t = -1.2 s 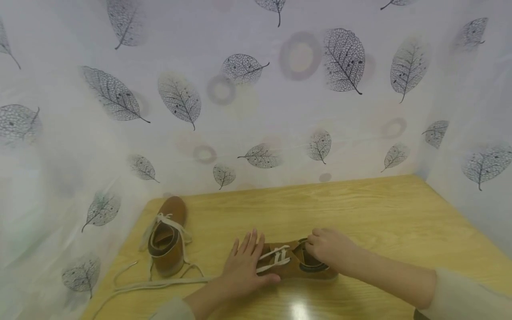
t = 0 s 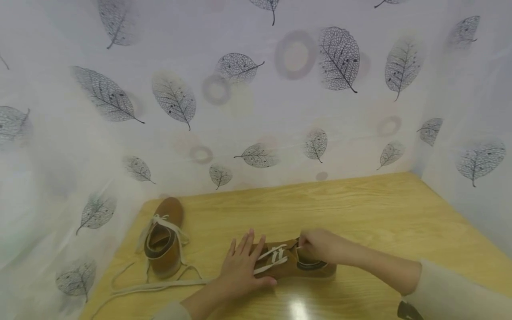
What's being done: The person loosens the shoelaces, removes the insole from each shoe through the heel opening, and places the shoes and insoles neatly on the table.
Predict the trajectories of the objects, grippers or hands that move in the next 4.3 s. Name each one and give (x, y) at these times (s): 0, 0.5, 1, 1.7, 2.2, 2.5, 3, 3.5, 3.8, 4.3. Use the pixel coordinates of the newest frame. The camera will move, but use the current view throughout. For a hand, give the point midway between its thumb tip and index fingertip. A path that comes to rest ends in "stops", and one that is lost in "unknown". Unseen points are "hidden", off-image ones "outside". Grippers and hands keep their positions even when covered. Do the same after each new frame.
tan insole: (308, 254) (310, 253) (317, 249) (317, 249) (325, 248) (327, 248) (327, 247) (332, 244) (336, 242) (337, 241)
right hand: (302, 250) (307, 245) (326, 243) (327, 255) (332, 257) (343, 255) (330, 256) (342, 252) (347, 249) (334, 251)

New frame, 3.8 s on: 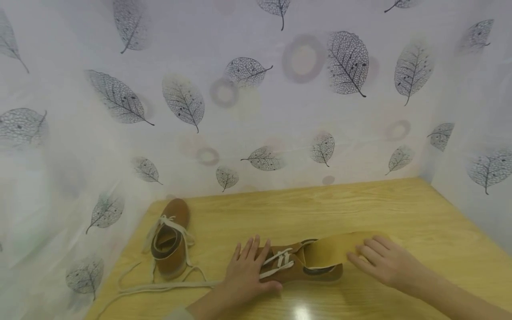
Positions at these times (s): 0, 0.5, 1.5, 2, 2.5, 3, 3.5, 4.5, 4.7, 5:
tan insole: (344, 247) (345, 246) (378, 224) (387, 219) (387, 220) (386, 219) (390, 217) stops
right hand: (355, 254) (342, 256) (394, 223) (396, 223) (396, 226) (394, 223) (361, 220) (324, 240) (319, 244) (319, 245)

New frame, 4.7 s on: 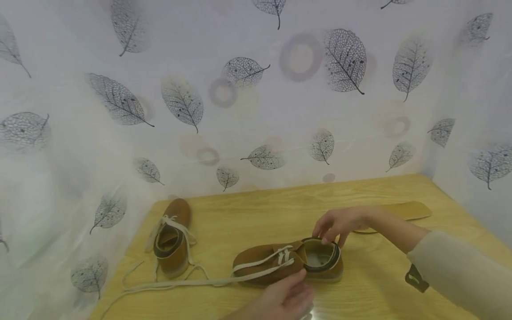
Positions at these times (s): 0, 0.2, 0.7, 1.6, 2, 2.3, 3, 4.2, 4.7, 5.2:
brown shoe with white laces: (289, 263) (289, 262) (292, 251) (307, 238) (316, 230) (321, 223) (327, 214) stops
left hand: (307, 278) (308, 271) (312, 263) (305, 246) (310, 236) (315, 228) (321, 216) (293, 218) (261, 217) (217, 217)
right hand: (318, 242) (319, 243) (323, 246) (330, 249) (337, 240) (341, 233) (346, 222) (327, 212) (302, 211) (272, 209)

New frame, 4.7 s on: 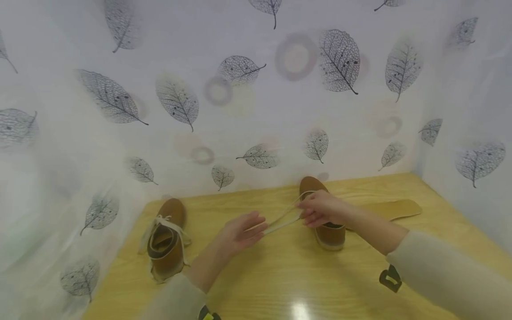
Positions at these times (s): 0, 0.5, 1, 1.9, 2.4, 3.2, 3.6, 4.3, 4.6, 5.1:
brown shoe with white laces: (166, 239) (166, 239) (166, 239) (168, 240) (183, 243) (201, 243) (210, 245) (225, 246) (231, 244) (235, 244)
left hand: (258, 215) (213, 216) (170, 217) (154, 241) (170, 248) (187, 247) (195, 247) (212, 248) (218, 249) (220, 248)
right hand: (298, 209) (268, 208) (235, 211) (201, 233) (192, 248) (208, 251) (219, 253) (236, 255) (244, 254) (250, 254)

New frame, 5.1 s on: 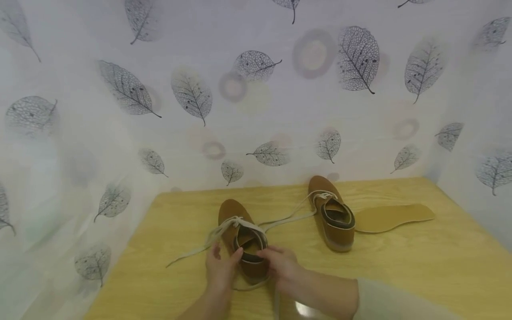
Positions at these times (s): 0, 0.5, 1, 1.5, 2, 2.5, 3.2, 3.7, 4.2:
brown shoe with white laces: (244, 241) (245, 241) (248, 241) (251, 247) (256, 255) (262, 259) (276, 262) (286, 262) (286, 263)
left hand: (228, 244) (234, 228) (240, 231) (243, 240) (248, 248) (257, 253) (273, 260) (283, 254) (297, 254)
right hand: (258, 252) (256, 252) (259, 252) (270, 257) (283, 260) (296, 255) (315, 251) (325, 248) (326, 248)

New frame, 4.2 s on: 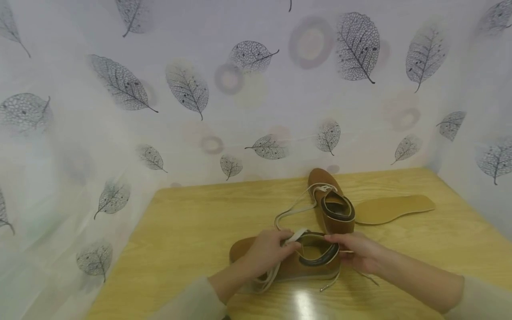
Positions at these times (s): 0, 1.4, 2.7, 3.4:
left hand: (297, 247) (289, 236) (274, 301) (238, 300)
right hand: (325, 241) (329, 248) (331, 252) (331, 252)

